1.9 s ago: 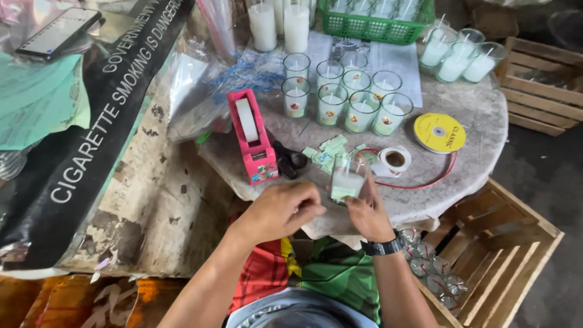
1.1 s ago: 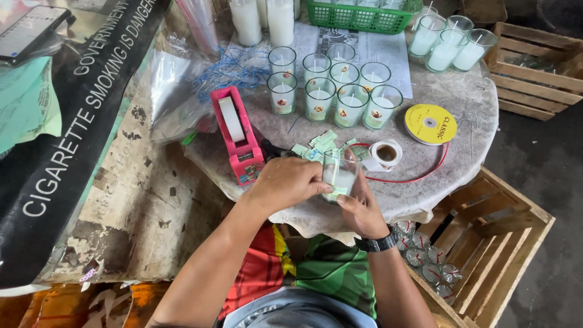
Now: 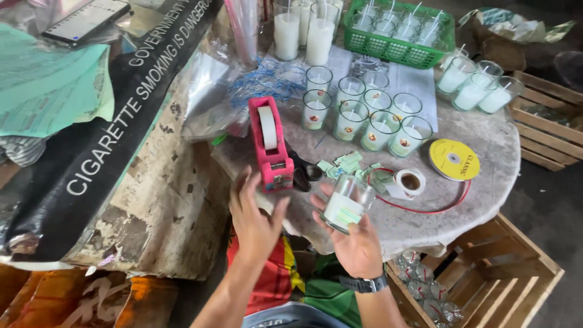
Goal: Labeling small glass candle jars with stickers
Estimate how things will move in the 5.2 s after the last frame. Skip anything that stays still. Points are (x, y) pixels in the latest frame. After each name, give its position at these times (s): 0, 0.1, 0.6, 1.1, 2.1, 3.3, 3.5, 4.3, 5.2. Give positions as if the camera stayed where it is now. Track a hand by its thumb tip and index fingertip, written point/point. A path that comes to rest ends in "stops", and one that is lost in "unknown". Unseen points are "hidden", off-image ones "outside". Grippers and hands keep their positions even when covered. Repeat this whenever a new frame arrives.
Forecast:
small glass candle jar: (347, 203) (330, 199) (300, 194) (298, 190) (336, 238) (341, 243) (337, 244) (336, 240) (343, 247)
small green paper label: (346, 217) (329, 213) (294, 204) (293, 200) (338, 255) (347, 248) (347, 248) (348, 248) (351, 264)
left hand: (285, 197)/(257, 176) (274, 188)/(253, 164) (264, 156)/(257, 160) (265, 179)/(264, 178) (336, 238)/(335, 244) (335, 247)/(344, 236) (335, 251)/(343, 227) (336, 259)/(344, 215) (341, 269)/(352, 211)
right hand: (350, 223)/(344, 181) (333, 218)/(329, 179) (300, 213)/(303, 181) (296, 210)/(305, 172) (346, 247)/(335, 210) (341, 256)/(340, 215) (340, 259)/(338, 221) (348, 256)/(340, 218) (375, 246)/(347, 221)

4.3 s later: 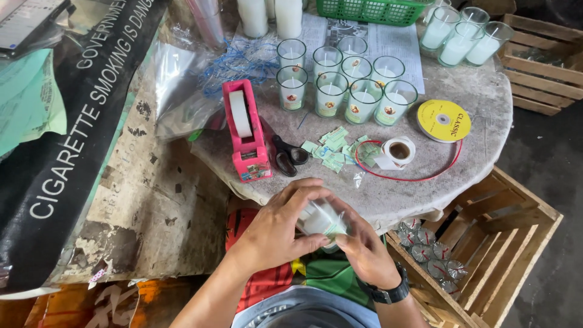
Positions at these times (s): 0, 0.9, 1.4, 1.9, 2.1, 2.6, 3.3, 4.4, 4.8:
small glass candle jar: (322, 221) (329, 228) (324, 177) (326, 162) (326, 162) (320, 166) (336, 173) (334, 205) (337, 207)
white sticker roll: (398, 151) (398, 151) (402, 150) (418, 145) (419, 173) (394, 155) (383, 150) stops
small green paper label: (335, 228) (338, 244) hidden hidden hidden hidden hidden (338, 212) (340, 214)
left hand: (324, 240)/(326, 195) (330, 250)/(333, 190) (322, 198)/(345, 163) (328, 174)/(323, 140) (356, 218)/(354, 193) (332, 187)/(319, 143) (326, 180)/(310, 145) (345, 201)/(338, 194) (341, 196)/(337, 190)
right hand: (336, 236)/(326, 197) (360, 223)/(332, 199) (407, 171)/(410, 153) (411, 159)/(421, 154) (421, 192)/(416, 183) (383, 167)/(399, 167) (346, 221)/(366, 167) (333, 218)/(344, 190) (336, 223)/(347, 192)

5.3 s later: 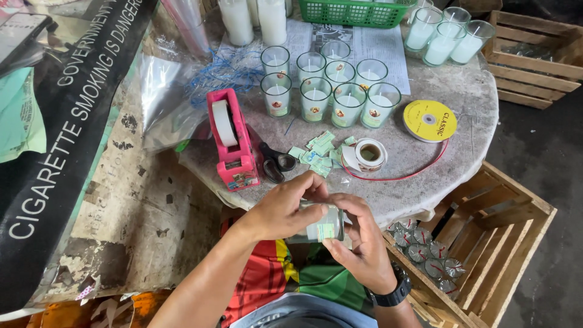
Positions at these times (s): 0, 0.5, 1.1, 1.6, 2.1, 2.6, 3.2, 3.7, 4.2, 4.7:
small glass candle jar: (316, 223) (314, 228) (313, 227) (322, 227) (316, 215) (297, 183) (301, 171) (301, 171) (297, 188) (264, 248)
white sticker roll: (369, 154) (369, 154) (369, 154) (369, 154) (369, 154) (369, 154) (389, 145) (375, 156) stops
left hand: (325, 208)/(323, 198) (328, 226)/(322, 200) (298, 217)/(313, 190) (309, 250)/(315, 201) (306, 233)/(312, 179) (303, 201)/(306, 159) (315, 179)/(301, 146) (270, 177)/(261, 160) (296, 191)/(282, 157) (206, 171)/(201, 162)
right hand: (327, 239)/(334, 205) (325, 245)/(332, 211) (326, 242)/(329, 211) (337, 239)/(341, 215) (373, 191)/(351, 181) (388, 177)/(386, 160) (386, 159)/(389, 154) (371, 166)/(385, 145) (335, 221)/(343, 181) (272, 264)/(272, 211)

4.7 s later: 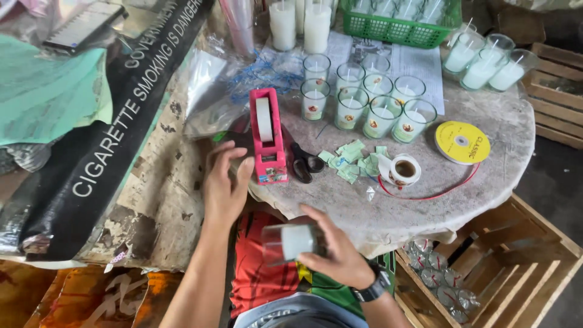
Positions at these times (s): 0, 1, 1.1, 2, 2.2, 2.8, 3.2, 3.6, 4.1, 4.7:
small glass candle jar: (291, 242) (275, 237) (289, 237) (321, 230) (321, 232) (322, 237) (330, 233) (334, 198) (337, 175) (337, 175)
white sticker roll: (404, 170) (404, 170) (404, 170) (404, 170) (404, 170) (404, 170) (404, 170) (404, 170) (406, 174) (384, 237)
left hand: (248, 162)/(243, 154) (262, 173)/(256, 182) (257, 178)/(250, 185) (323, 233)/(323, 229) (322, 235)/(322, 229) (328, 238)/(319, 215) (322, 247)/(326, 205) (336, 219)/(344, 175) (375, 205)/(376, 178) (376, 202)/(370, 205)
right hand: (299, 258)/(302, 209) (282, 247)/(282, 216) (298, 249)/(294, 221) (325, 246)/(329, 213) (325, 250)/(329, 214) (323, 254)/(336, 209) (339, 250)/(343, 218) (401, 203)/(400, 188) (410, 192)/(411, 186) (387, 270)/(381, 253)

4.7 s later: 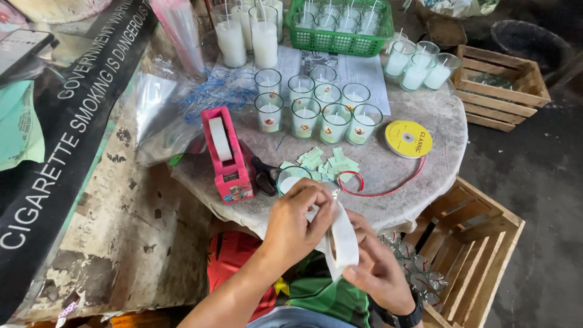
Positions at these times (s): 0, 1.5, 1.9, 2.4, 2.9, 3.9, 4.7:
small glass candle jar: (293, 183) (293, 183) (293, 183) (293, 183) (293, 183) (317, 224) (317, 224)
white sticker roll: (339, 237) (369, 200) (371, 172) stops
small oval picture sticker: hidden (316, 223) (290, 233) (313, 245) (297, 215) (318, 223) (316, 227)
left hand: (329, 204)/(324, 208) (310, 223)/(309, 220) (279, 226)/(305, 212) (296, 240)/(304, 204) (287, 217)/(287, 221) (309, 220)/(304, 226) (311, 226)/(290, 221)
right hand: (345, 268)/(339, 253) (362, 213)/(370, 206) (363, 186)/(373, 164) (321, 237)/(319, 246) (321, 210)/(316, 202) (334, 215)/(316, 196) (317, 224)/(323, 191)

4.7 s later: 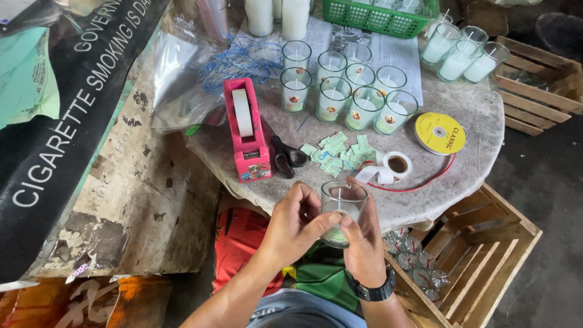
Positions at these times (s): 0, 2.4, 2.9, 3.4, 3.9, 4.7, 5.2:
small glass candle jar: (342, 214) (323, 46) stops
small glass candle jar: (440, 44) (449, 18) (339, 167) (346, 176) (350, 178) (342, 186) (352, 187)
small green paper label: hidden hidden hidden hidden (360, 128) (341, 173) (349, 201)
left hand: (337, 215)/(314, 208) (314, 184)/(314, 185) (310, 156)/(307, 152) (336, 128)/(341, 129) (354, 121)/(359, 118) (330, 171)/(336, 166) (341, 196)/(330, 197)
right hand: (343, 215)/(350, 180) (461, 21)/(464, 23) (349, 180)/(348, 182) (355, 196)/(350, 183) (392, 163)/(399, 146) (325, 205)/(351, 165) (342, 203)/(354, 173)

